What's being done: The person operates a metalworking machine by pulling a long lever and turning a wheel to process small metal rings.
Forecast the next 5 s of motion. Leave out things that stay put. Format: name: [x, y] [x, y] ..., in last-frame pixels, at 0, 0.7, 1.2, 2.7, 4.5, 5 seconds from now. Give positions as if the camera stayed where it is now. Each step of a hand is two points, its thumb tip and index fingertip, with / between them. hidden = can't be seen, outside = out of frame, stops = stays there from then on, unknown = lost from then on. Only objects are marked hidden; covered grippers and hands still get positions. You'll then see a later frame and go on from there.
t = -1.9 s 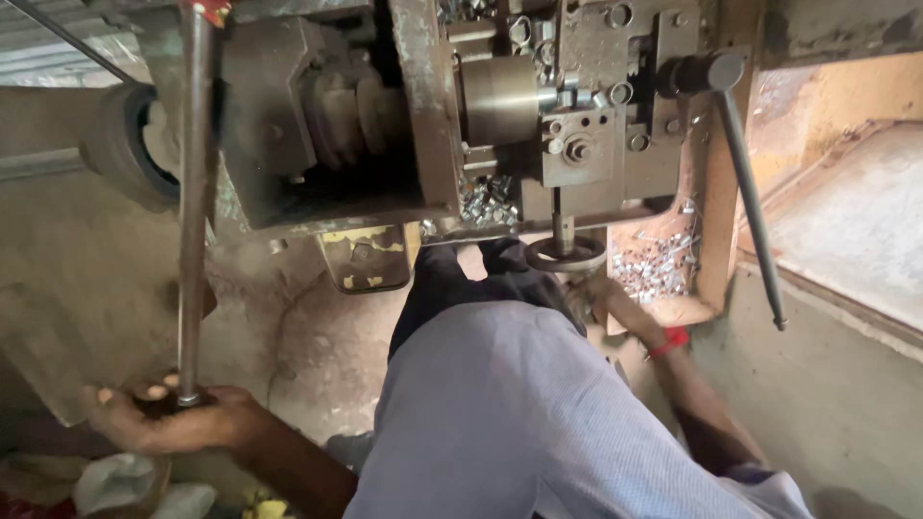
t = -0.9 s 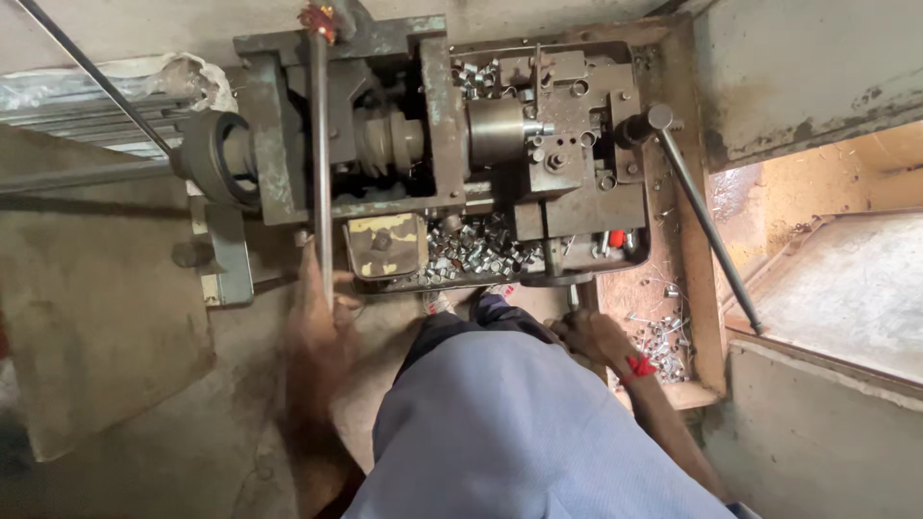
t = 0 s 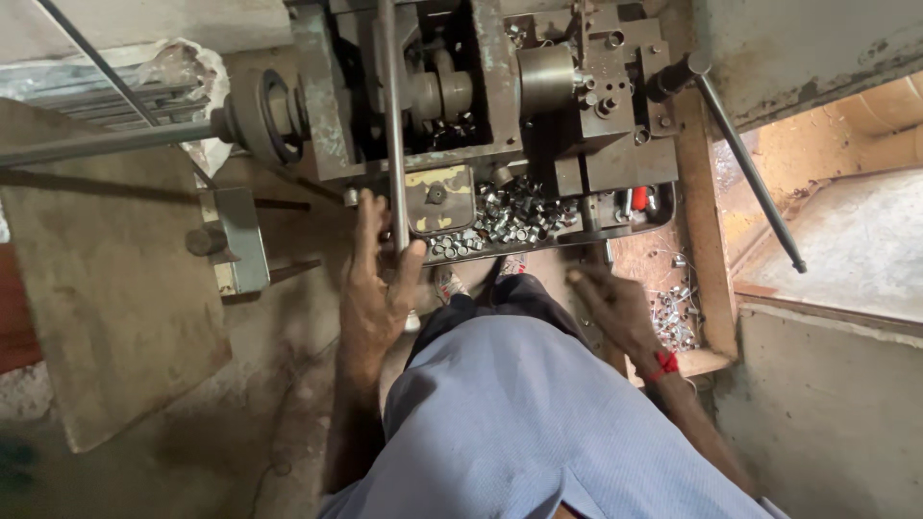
long steel lever: [395, 159] [445, 168] [514, 144] stops
small metal handwheel: [594, 270] hidden hidden hidden [756, 242] [756, 242]
left hand: [420, 249]/[362, 195] [409, 291]/[398, 257] [563, 261]/[581, 193] [762, 251]/[765, 206] [778, 393]/[816, 249] [740, 451]/[769, 281]
right hand: [578, 288]/[579, 275] [565, 295]/[565, 287] [614, 415]/[592, 343] [723, 242]/[879, 105] unknown

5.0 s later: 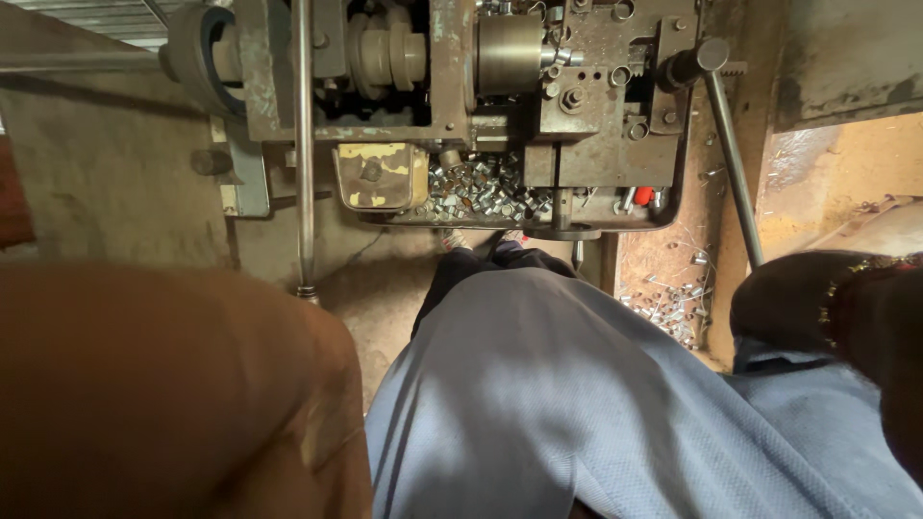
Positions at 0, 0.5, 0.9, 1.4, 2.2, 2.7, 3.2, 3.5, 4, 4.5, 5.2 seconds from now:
long steel lever: [304, 137] [304, 137] [304, 137] [304, 137] [304, 137] [304, 137] [304, 137] [304, 137] [307, 131] [280, 142] [281, 146]
left hand: [270, 479]/[231, 318] [273, 459]/[225, 248] [406, 346]/[408, 184] [528, 281]/[540, 254] [513, 292]/[518, 268] [518, 297]/[512, 274] [524, 306]/[520, 273] [528, 305]/[523, 275] [321, 251]/[294, 248] [310, 257]/[298, 249] [312, 254]/[305, 250]

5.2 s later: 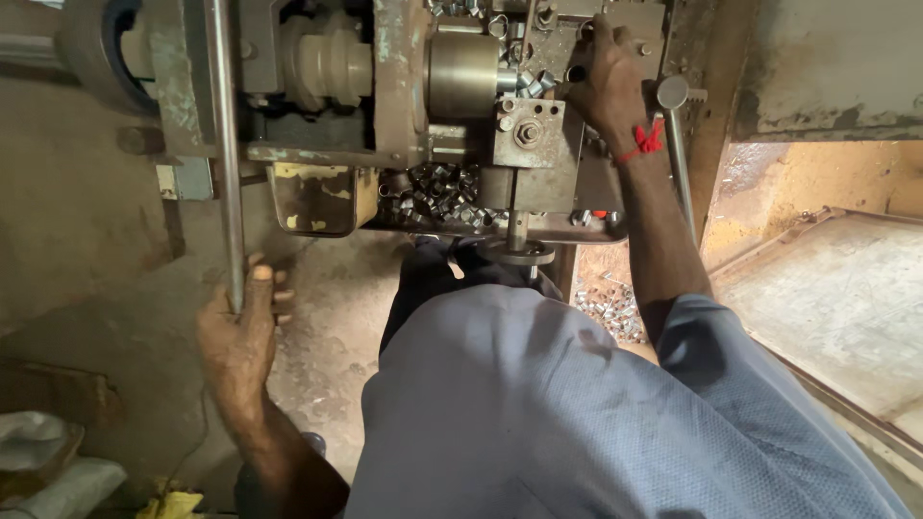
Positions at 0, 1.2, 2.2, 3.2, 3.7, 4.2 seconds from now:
long steel lever: [226, 151] [233, 153] [228, 158] [226, 146] [219, 138] [213, 135]
left hand: [267, 269]/[260, 261] [272, 262]/[264, 258] [269, 265]/[265, 263] [282, 276]/[274, 274] [286, 293]/[267, 262] [282, 300]/[264, 260]
right hand: [563, 91]/[601, 15] [542, 73]/[525, 53] [542, 46]/[528, 30] [466, 175]/[455, 132] [469, 142]/[477, 119] [458, 130]/[457, 111]

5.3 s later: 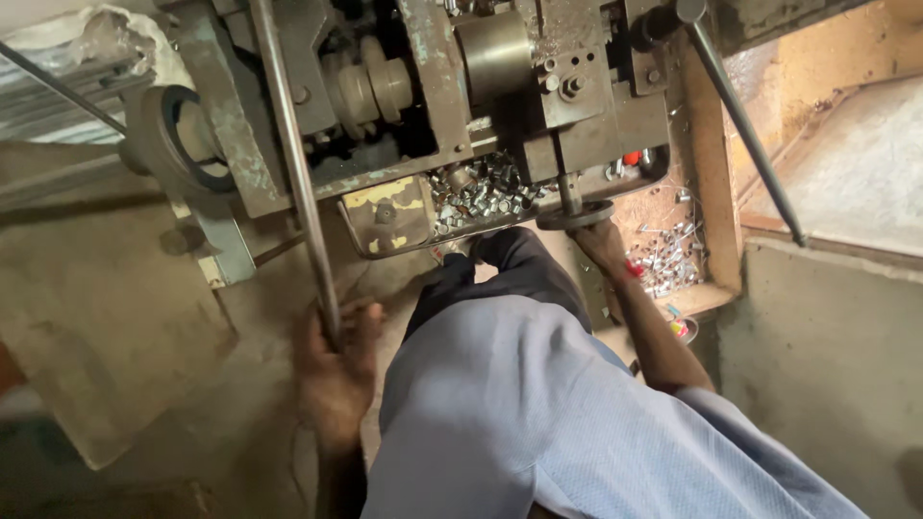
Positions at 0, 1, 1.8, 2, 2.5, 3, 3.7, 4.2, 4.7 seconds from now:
long steel lever: [293, 159] [221, 185] [209, 194] [207, 199] [204, 203] [237, 193] [213, 208] [194, 224] [191, 229]
left hand: [371, 312]/[340, 300] [136, 415]/[162, 388] [88, 425]/[127, 400] [85, 418]/[121, 394] [97, 423]/[114, 400] [104, 389]/[138, 380] [157, 379]/[99, 391] [85, 423]/[119, 410] [82, 434]/[97, 417]
right hand: [570, 225]/[582, 217] [543, 241]/[549, 245] [524, 235]/[536, 240] [522, 247]/[519, 254] [549, 242]/[535, 230] [549, 271]/[535, 258] [527, 260]/[530, 265] [531, 265]/[536, 263] [553, 263]/[551, 277]

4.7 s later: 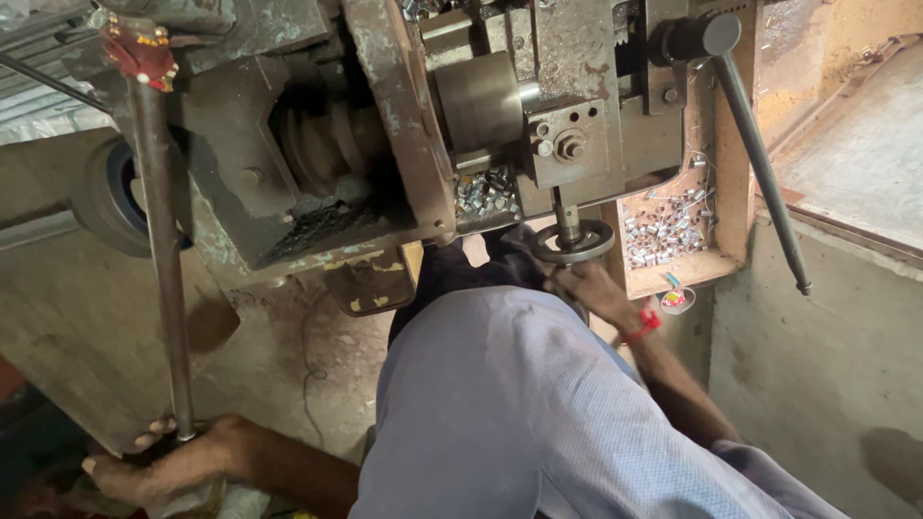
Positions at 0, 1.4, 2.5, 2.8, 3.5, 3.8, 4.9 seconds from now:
long steel lever: [163, 242] [171, 246] [174, 247] [169, 244] [186, 243] [181, 245] [177, 245]
left hand: [81, 474]/[95, 447] [94, 480]/[91, 452] [94, 482]/[87, 450] [93, 473]/[100, 454] [168, 426]/[121, 449] [91, 465]/[117, 446] [96, 464]/[98, 443]
right hand: [556, 274]/[553, 283] [620, 238]/[583, 257] [554, 256]/[551, 260] [590, 247]/[582, 249] [536, 260]/[536, 262] [594, 245]/[586, 244] [613, 237]/[592, 258]

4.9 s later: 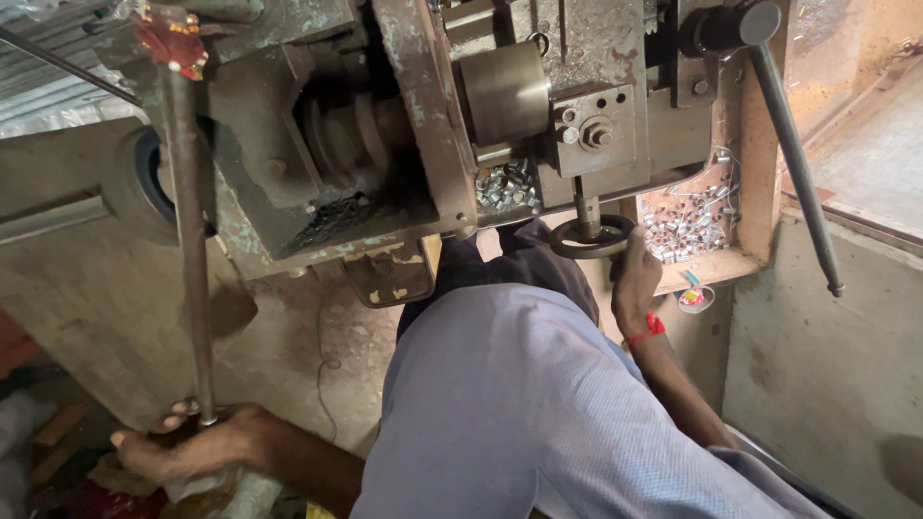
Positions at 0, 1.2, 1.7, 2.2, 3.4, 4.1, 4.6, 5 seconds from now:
right hand: [631, 233]/[608, 254] [597, 251]/[584, 257] [621, 236]/[596, 236] [654, 223]/[618, 258] [571, 259]/[562, 261] [645, 224]/[604, 224] [617, 235]/[601, 247] [609, 245]/[596, 246]

